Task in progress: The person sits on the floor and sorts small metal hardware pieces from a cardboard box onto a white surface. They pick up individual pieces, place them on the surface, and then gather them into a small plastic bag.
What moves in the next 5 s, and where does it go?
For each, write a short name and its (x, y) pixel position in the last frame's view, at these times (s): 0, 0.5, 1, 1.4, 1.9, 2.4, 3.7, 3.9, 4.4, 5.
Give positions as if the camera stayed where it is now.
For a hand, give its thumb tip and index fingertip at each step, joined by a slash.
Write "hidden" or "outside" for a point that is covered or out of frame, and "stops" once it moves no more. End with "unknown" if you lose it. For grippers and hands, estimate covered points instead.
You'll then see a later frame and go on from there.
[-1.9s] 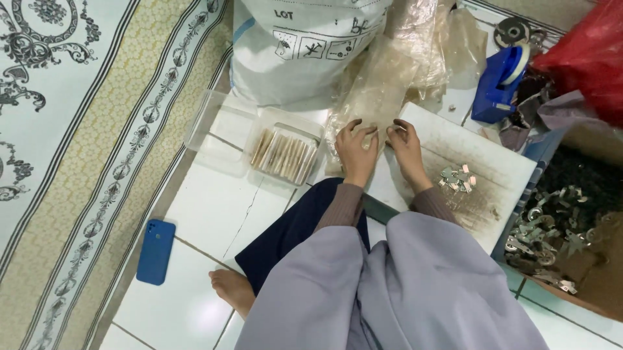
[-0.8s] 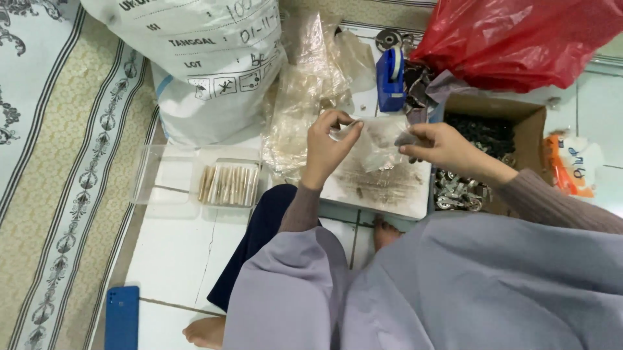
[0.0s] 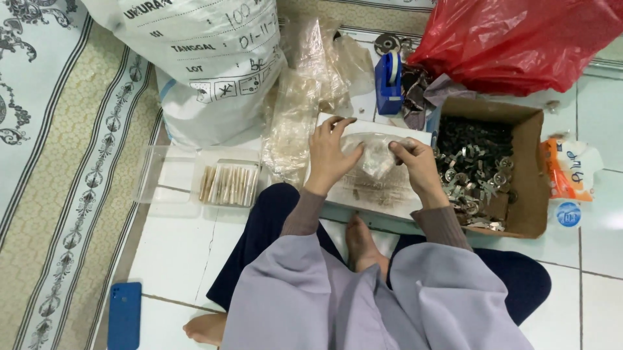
small clear plastic bag: (377, 157) (370, 161) (313, 128) (332, 130) (350, 149) (358, 153) (322, 123) (339, 130) (355, 138) (371, 144)
bunch of small silver metal pieces: hidden hidden (370, 165) (368, 167) (368, 171) (369, 173) (371, 164) (365, 170) (365, 176) (366, 178)
left hand: (362, 146)/(353, 120) (355, 152)/(352, 149) (302, 128)/(301, 128) (333, 152)/(327, 139) (342, 140)/(339, 143) (346, 142)/(345, 140) (305, 116)/(306, 113) (328, 123)/(326, 121) (341, 129)/(339, 126) (359, 136)/(356, 133)
right hand: (390, 143)/(392, 151) (374, 155)/(375, 147) (371, 176)/(377, 154) (370, 184)/(365, 169) (379, 176)/(372, 167) (385, 163)/(383, 156) (368, 190)/(357, 161) (369, 186)/(358, 171) (372, 178)/(367, 168) (388, 143)/(394, 131)

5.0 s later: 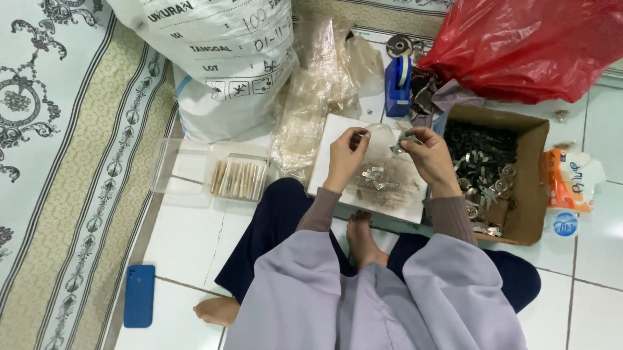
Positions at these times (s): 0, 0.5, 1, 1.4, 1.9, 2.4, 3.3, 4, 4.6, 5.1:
small clear plastic bag: (382, 144) (378, 145) (353, 118) (355, 125) (364, 137) (383, 142) (347, 121) (363, 131) (380, 142) (356, 129)
bunch of small silver metal pieces: (375, 178) (375, 178) (375, 178) (373, 176) (377, 181) (380, 185) (379, 182) (387, 179) hidden hidden
left hand: (369, 135)/(367, 131) (371, 131)/(369, 127) (335, 111)/(333, 109) (339, 120)/(338, 117) (346, 130)/(345, 127) (368, 135)/(366, 132) (329, 116)/(328, 114) (345, 128)/(343, 125) (367, 132)/(364, 130) (337, 125)/(336, 122)
right hand: (399, 144)/(406, 131) (378, 143)/(374, 135) (378, 169)/(373, 149) (371, 183)/(366, 178) (380, 179)/(380, 173) (402, 137)/(404, 127) (374, 193)/(364, 179) (386, 181)/(385, 175) (380, 142)/(381, 140) (377, 199)/(370, 188)

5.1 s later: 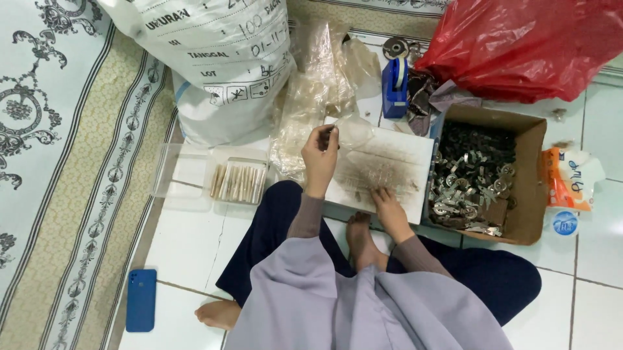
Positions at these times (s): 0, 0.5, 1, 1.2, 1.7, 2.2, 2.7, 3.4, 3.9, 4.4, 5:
small clear plastic bag: (353, 133) (374, 148) (387, 154) (388, 161) (400, 130) (423, 127) (428, 131) (392, 170) (393, 178) (390, 182) (390, 184)
left hand: (335, 130)/(334, 127) (356, 138)/(356, 136) (372, 138)/(371, 137) (374, 136)/(376, 136) (380, 161)/(382, 153) (393, 176)/(398, 157) (376, 174)/(375, 169) (381, 165)/(378, 154) (380, 171)/(376, 169) (384, 181)/(386, 175) (387, 187)/(387, 180)
right hand: (377, 202)/(370, 191) (396, 169)/(397, 168) (399, 146)/(403, 134) (407, 163)/(408, 121) (410, 140)/(395, 146) (456, 122)/(432, 126) (457, 141)/(458, 131) (412, 158)/(409, 153) (403, 174)/(406, 159) (382, 182)/(391, 178) (386, 186)/(393, 185)

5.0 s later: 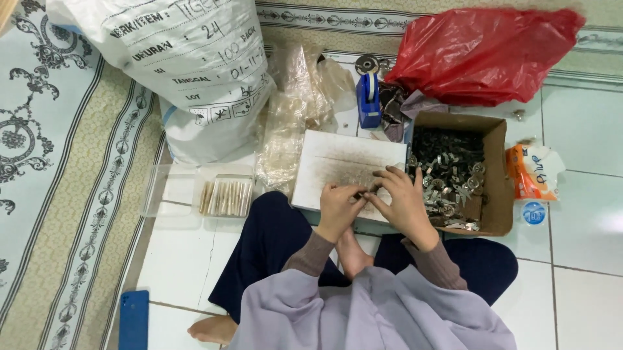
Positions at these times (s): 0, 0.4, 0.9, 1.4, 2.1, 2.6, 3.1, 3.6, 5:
small clear plastic bag: (370, 192) (374, 184) (379, 185) (386, 184) (387, 168) (373, 152) (378, 157) (377, 169) (377, 168)
bunch of small silver metal pieces: hidden hidden hidden hidden hidden (382, 176) (371, 162) (372, 188) (374, 182)
left hand: (368, 196)/(367, 189) (376, 184)/(374, 177) (383, 182)/(383, 177) (389, 187)/(390, 178) (373, 160)/(373, 156) (338, 140)/(333, 111) (356, 148)/(365, 141) (349, 142)/(371, 137) (367, 156)/(368, 146)
right hand: (366, 194)/(372, 193) (380, 171)/(381, 174) (376, 179)/(383, 173) (388, 168)/(389, 175) (389, 179)/(389, 155) (384, 168)/(378, 163) (402, 153)/(401, 147) (418, 166)/(405, 166) (405, 165)/(394, 164)

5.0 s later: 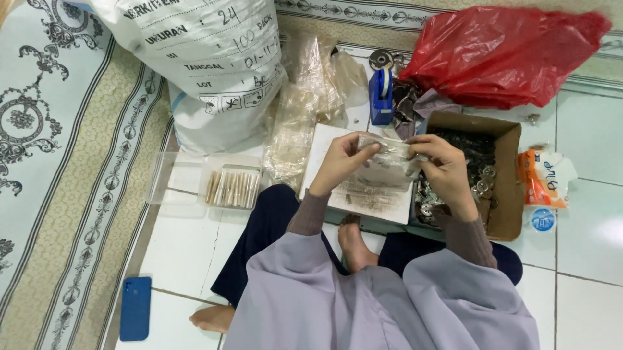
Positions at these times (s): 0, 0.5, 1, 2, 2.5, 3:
bunch of small silver metal pieces: (385, 175) (391, 170) (396, 168) (389, 163) (385, 171) (378, 175)
right hand: (418, 159)/(407, 157) (399, 162)/(397, 150) (407, 190)/(406, 129) (425, 156)/(411, 163) (398, 156)/(395, 144) (413, 142)/(396, 143)

